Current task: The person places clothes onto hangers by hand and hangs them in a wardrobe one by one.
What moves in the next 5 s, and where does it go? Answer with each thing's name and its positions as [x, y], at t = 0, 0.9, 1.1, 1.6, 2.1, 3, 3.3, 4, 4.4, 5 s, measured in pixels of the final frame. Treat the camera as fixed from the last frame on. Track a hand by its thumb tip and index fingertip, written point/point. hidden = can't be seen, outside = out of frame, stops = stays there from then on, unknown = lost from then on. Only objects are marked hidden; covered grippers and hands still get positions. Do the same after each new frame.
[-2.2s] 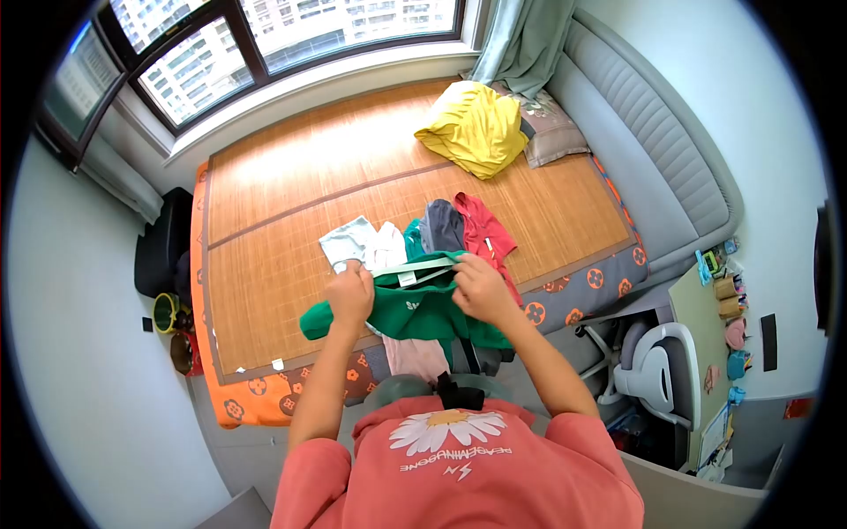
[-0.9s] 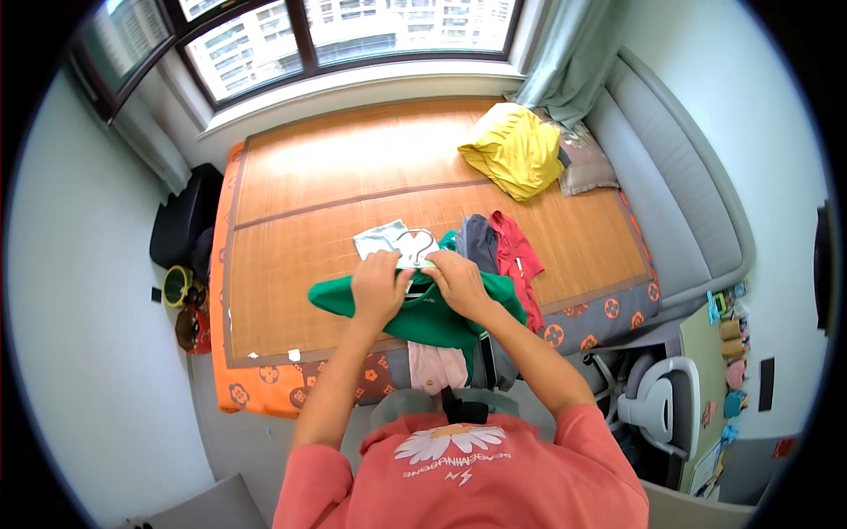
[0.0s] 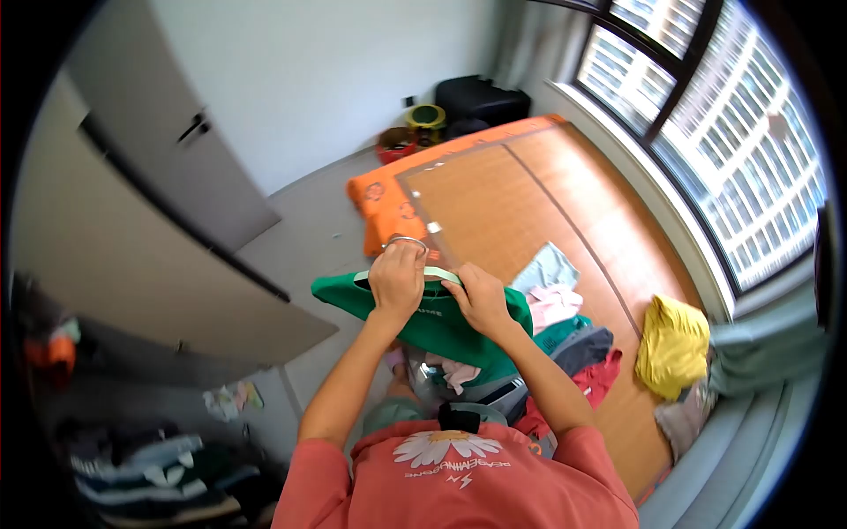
green sweatshirt: [434, 320] [224, 383] [208, 393] [161, 402] [154, 411] [153, 413] [129, 425] stops
white hanger with metal hook: [421, 272] [128, 393] [96, 400] hidden hidden hidden hidden hidden hidden hidden
left hand: [425, 252]/[418, 253] [111, 385]/[110, 382] [104, 416]/[91, 412] [93, 448]/[89, 448] [92, 452]/[87, 449] [84, 445]/[73, 440] [81, 434]/[71, 429] [78, 399]/[69, 394] [82, 407]/[72, 401] [85, 416]/[75, 410]
right hand: [444, 283]/[453, 276] [174, 399]/[163, 388] [138, 404]/[127, 393] [70, 427]/[60, 419] [69, 436]/[60, 428] [74, 439]/[63, 432] [67, 420]/[68, 417] [53, 357]/[41, 349] [50, 367]/[36, 358] [48, 370]/[53, 363]

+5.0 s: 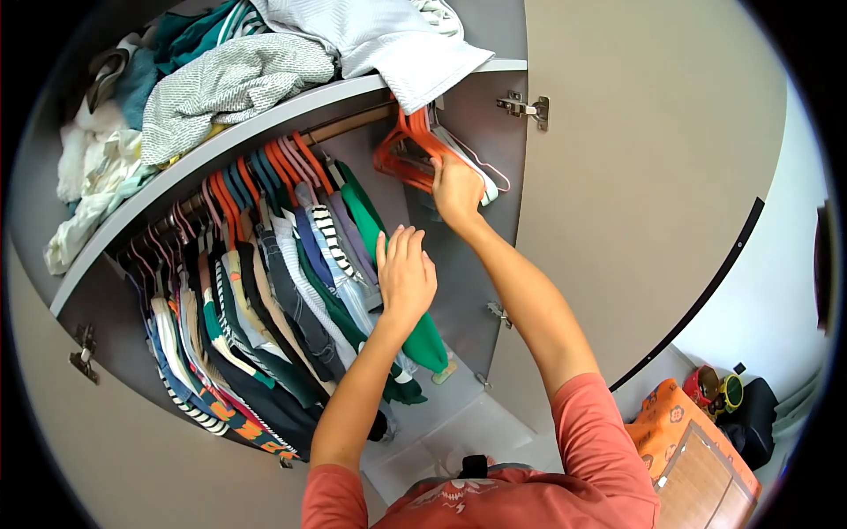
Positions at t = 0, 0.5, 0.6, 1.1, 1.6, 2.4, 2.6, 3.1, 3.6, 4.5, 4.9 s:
orange plastic hanger: [413, 152] [416, 150] [419, 167] [495, 308] [648, 439] outside outside outside outside hidden outside
left hand: [422, 254]/[419, 232] [432, 248]/[429, 225] [433, 250]/[430, 226] [512, 267]/[480, 234] [664, 466]/[679, 443] outside outside outside outside outside outside
right hand: [432, 161]/[443, 167] [441, 165]/[450, 163] [447, 186]/[456, 183] [549, 363]/[554, 354] [636, 476]/[651, 471] outside unknown

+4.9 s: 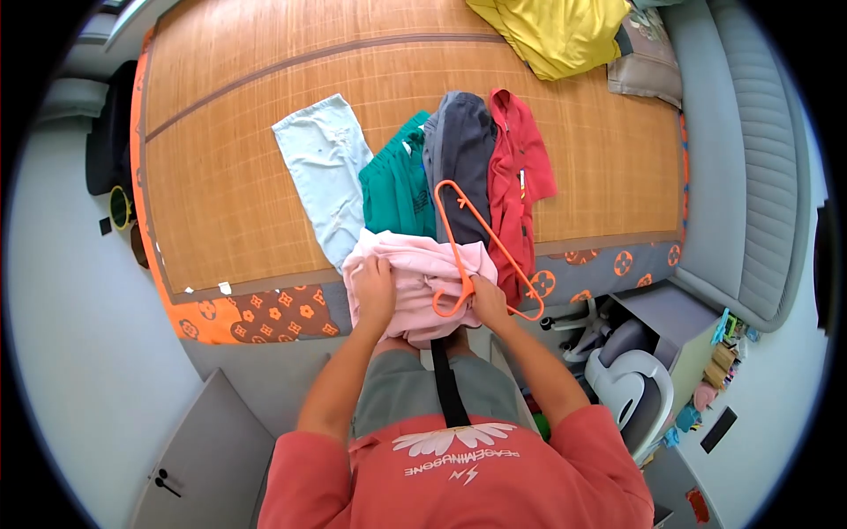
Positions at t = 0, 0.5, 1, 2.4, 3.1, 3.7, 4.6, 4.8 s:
pink collared shirt: [418, 282] [426, 301] [416, 356] [392, 393] [383, 358] [381, 360] [332, 448] [346, 471]
orange plastic hanger: [479, 258] [486, 306] [473, 365] [410, 468] [326, 511] [296, 476] outside outside
left hand: [389, 271]/[386, 266] [370, 259]/[366, 253] [425, 318]/[424, 307] [372, 387]/[350, 357] [318, 403]/[300, 395] [273, 381]/[260, 379] [228, 479]/[228, 457] [251, 507]/[255, 493]
right hand: [472, 287]/[471, 282] [510, 301]/[515, 293] [459, 322]/[464, 287] [390, 335]/[401, 310] [438, 255]/[441, 254] [440, 298]/[437, 279] [274, 450]/[267, 450] [286, 487]/[285, 492]

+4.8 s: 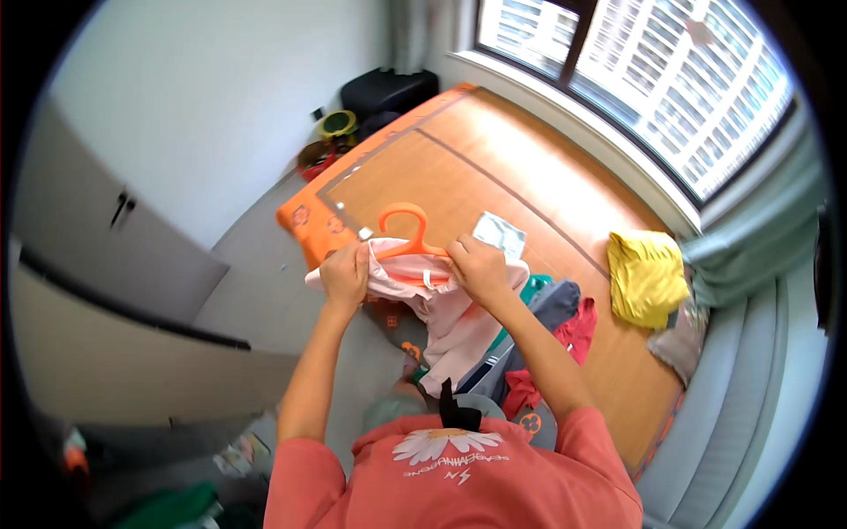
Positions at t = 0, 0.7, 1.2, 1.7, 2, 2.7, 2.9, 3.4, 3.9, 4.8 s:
pink collared shirt: [443, 311] [292, 399] [240, 433] [215, 440] [173, 449] [148, 488] [151, 486] [165, 490] [166, 501] [166, 501]
orange plastic hanger: [413, 254] [198, 458] [150, 507] [125, 510] hidden hidden hidden hidden hidden hidden
left hand: [365, 245]/[362, 254] [195, 437]/[195, 432] [138, 493]/[142, 487] [128, 503]/[118, 501] [139, 520]/[147, 528] [131, 519]/[136, 524] [127, 517]/[132, 521] [128, 523]/[128, 524] [108, 500]/[108, 502] unknown
right hand: [445, 258]/[455, 253] [220, 449]/[206, 433] [194, 490]/[185, 477] [148, 489]/[144, 479] [114, 491]/[113, 484] unknown

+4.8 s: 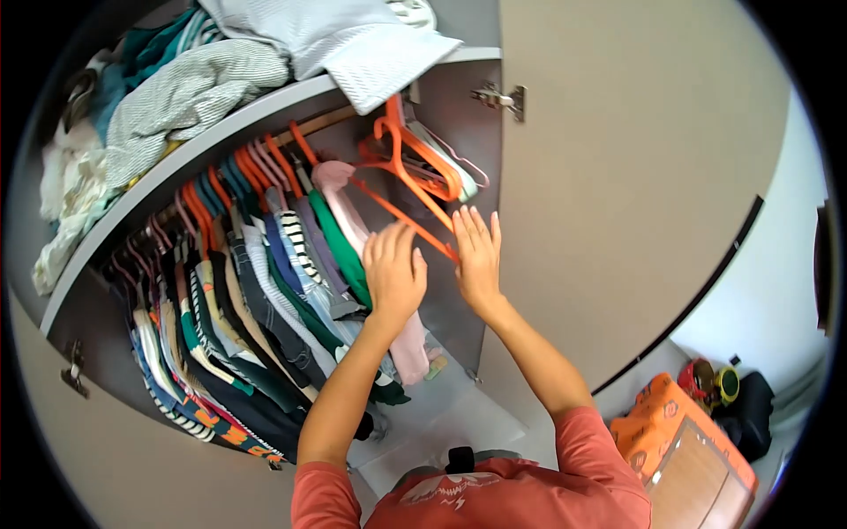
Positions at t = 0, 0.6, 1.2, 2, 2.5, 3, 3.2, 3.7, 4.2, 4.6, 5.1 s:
orange plastic hanger: [404, 185] [557, 405] outside outside outside outside outside outside outside outside outside
left hand: [418, 251]/[411, 227] [586, 381]/[574, 341] outside/[673, 524] outside outside outside outside outside outside outside outside
right hand: [466, 251]/[458, 211] [581, 459]/[594, 441] outside outside outside outside outside outside outside outside outside

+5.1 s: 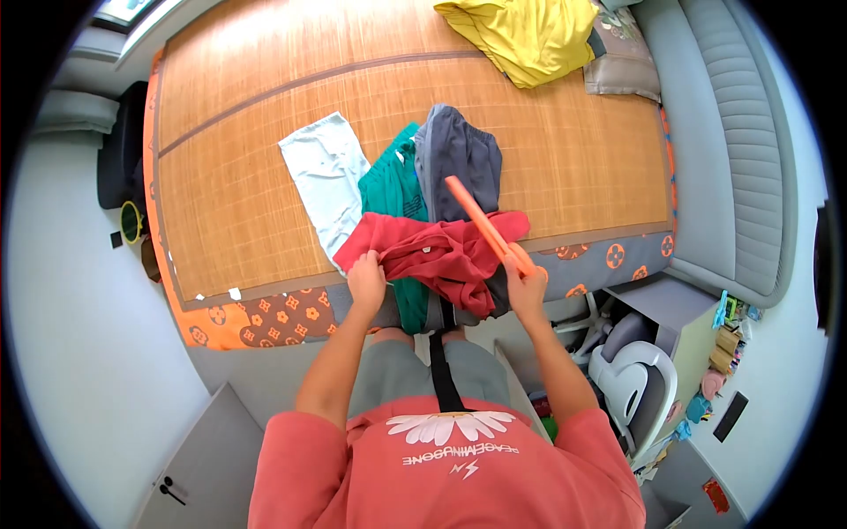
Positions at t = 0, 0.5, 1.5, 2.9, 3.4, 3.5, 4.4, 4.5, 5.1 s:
orange plastic hanger: [503, 245] [494, 284] [374, 270] [308, 491] outside outside outside outside outside
red cartoon sweatshirt: [437, 254] [441, 266] [396, 298] [346, 469] outside outside outside outside outside
left hand: [381, 266]/[376, 259] [429, 268]/[426, 265] [353, 273]/[345, 277] [307, 501]/[308, 498] outside outside outside outside outside
right hand: [507, 256]/[509, 249] [479, 285]/[479, 273] [401, 303]/[395, 283] [325, 473]/[314, 476] outside outside outside outside outside

